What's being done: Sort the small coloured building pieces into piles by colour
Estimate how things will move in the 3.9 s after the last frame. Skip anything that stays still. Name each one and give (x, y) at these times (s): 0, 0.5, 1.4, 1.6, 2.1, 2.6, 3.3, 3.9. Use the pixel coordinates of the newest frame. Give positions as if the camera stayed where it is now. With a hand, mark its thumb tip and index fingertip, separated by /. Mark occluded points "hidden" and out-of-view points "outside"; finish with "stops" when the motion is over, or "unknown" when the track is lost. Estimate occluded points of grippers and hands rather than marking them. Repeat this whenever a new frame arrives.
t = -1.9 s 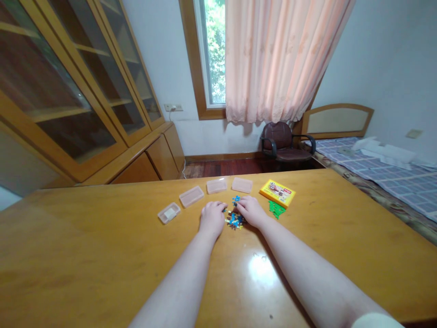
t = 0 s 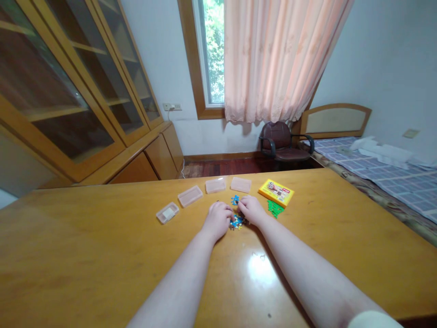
left hand: (228, 216)/(234, 220) (223, 214)/(230, 214) (224, 213)/(229, 218) (223, 212)/(229, 216) (216, 209)/(223, 207) (219, 213)/(221, 216) (221, 214)/(228, 206) (222, 214)/(228, 211)
right hand: (238, 203)/(240, 213) (237, 204)/(238, 214) (233, 207)/(236, 215) (237, 201)/(239, 210) (231, 213)/(234, 221) (232, 209)/(234, 218) (232, 208)/(231, 211) (235, 204)/(233, 207)

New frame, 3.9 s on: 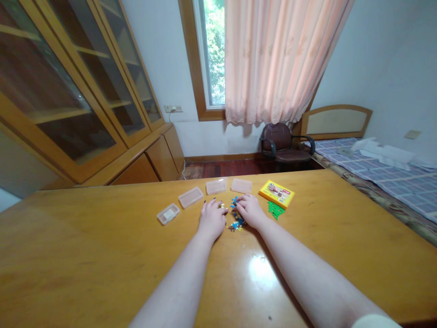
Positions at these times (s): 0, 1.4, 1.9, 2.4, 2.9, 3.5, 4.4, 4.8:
left hand: (222, 215)/(228, 212) (220, 213)/(225, 215) (221, 215)/(228, 212) (230, 221)/(239, 216) (227, 217)/(234, 221) (225, 216)/(231, 220) (227, 219)/(236, 212) (224, 214)/(230, 215)
right hand: (236, 205)/(233, 208) (230, 212)/(228, 215) (240, 199)/(240, 210) (248, 196)/(249, 208) (241, 207)/(242, 218) (238, 210)/(240, 219) (238, 210)/(242, 220) (239, 206)/(240, 213)

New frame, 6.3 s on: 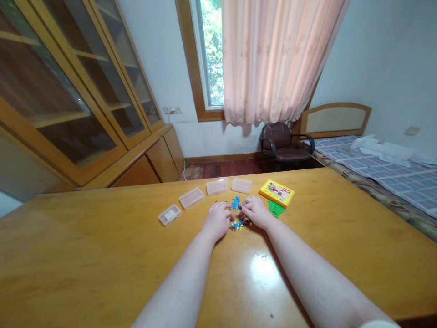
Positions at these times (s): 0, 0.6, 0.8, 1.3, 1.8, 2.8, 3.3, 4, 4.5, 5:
left hand: (228, 217)/(234, 221) (230, 219)/(237, 225) (229, 219)/(238, 223) (226, 216)/(233, 222) (225, 215)/(233, 218) (228, 216)/(236, 215) (227, 217)/(235, 210) (230, 219)/(237, 223) stops

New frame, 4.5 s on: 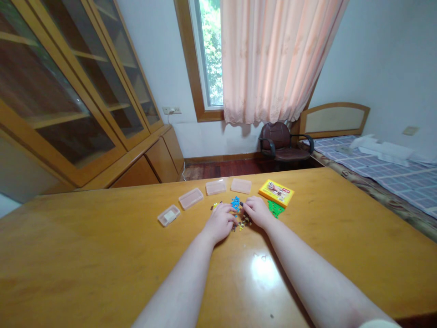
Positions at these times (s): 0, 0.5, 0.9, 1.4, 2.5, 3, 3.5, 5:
left hand: (232, 220)/(239, 226) (231, 220)/(238, 225) (230, 218)/(236, 221) (230, 219)/(237, 222) (227, 216)/(230, 207) (229, 217)/(235, 212) (227, 216)/(234, 214) (219, 210)/(223, 204)
right hand: (242, 204)/(244, 214) (237, 210)/(241, 219) (238, 209)/(241, 219) (237, 214)/(239, 225) (238, 209)/(239, 215) (241, 204)/(242, 211) (239, 207)/(236, 210) (225, 212)/(224, 201)

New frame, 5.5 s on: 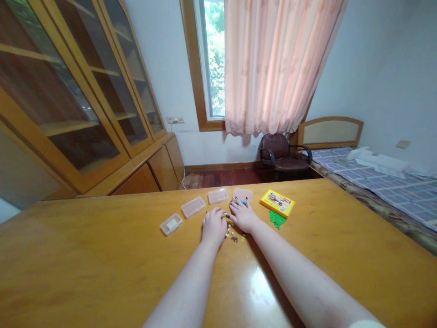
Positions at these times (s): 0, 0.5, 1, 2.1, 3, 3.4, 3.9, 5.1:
bunch of small yellow and brown building pieces: (234, 234) (234, 234) (232, 232) (234, 233) (227, 232) stops
left hand: (221, 219)/(226, 212) (222, 220)/(224, 211) (222, 221)/(221, 210) (232, 222)/(235, 214) (213, 209)/(216, 206) (225, 216)/(223, 205) (219, 220)/(220, 211) (212, 229)/(219, 231)
right hand: (228, 215)/(228, 206) (245, 224)/(246, 215) (238, 229)/(237, 220) (231, 244)/(234, 218) (226, 218)/(220, 215) (234, 208)/(230, 214) (233, 208)/(229, 213) (221, 228)/(217, 218)

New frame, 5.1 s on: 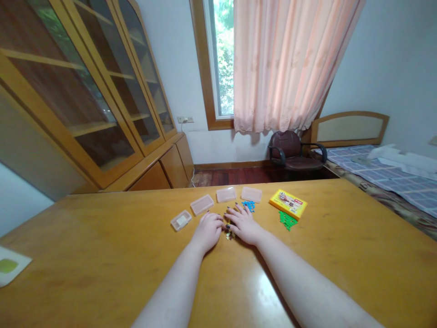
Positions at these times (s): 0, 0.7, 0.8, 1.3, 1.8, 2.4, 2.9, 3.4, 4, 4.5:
left hand: (219, 227)/(227, 229) (219, 228)/(227, 229) (216, 226)/(225, 227) (216, 226)/(226, 224) (216, 225)/(222, 224) (217, 224)/(223, 215) (221, 224)/(226, 216) (224, 221)/(229, 219) (226, 226)/(229, 219) (225, 224)/(227, 224)
right hand: (228, 226)/(224, 216) (237, 220)/(231, 221) (235, 221)/(229, 221) (234, 221)/(229, 216) (233, 224)/(227, 219) (232, 222)/(227, 215) (228, 225)/(227, 215) (229, 223)/(228, 220) (232, 220)/(230, 220) (233, 216)/(231, 218)

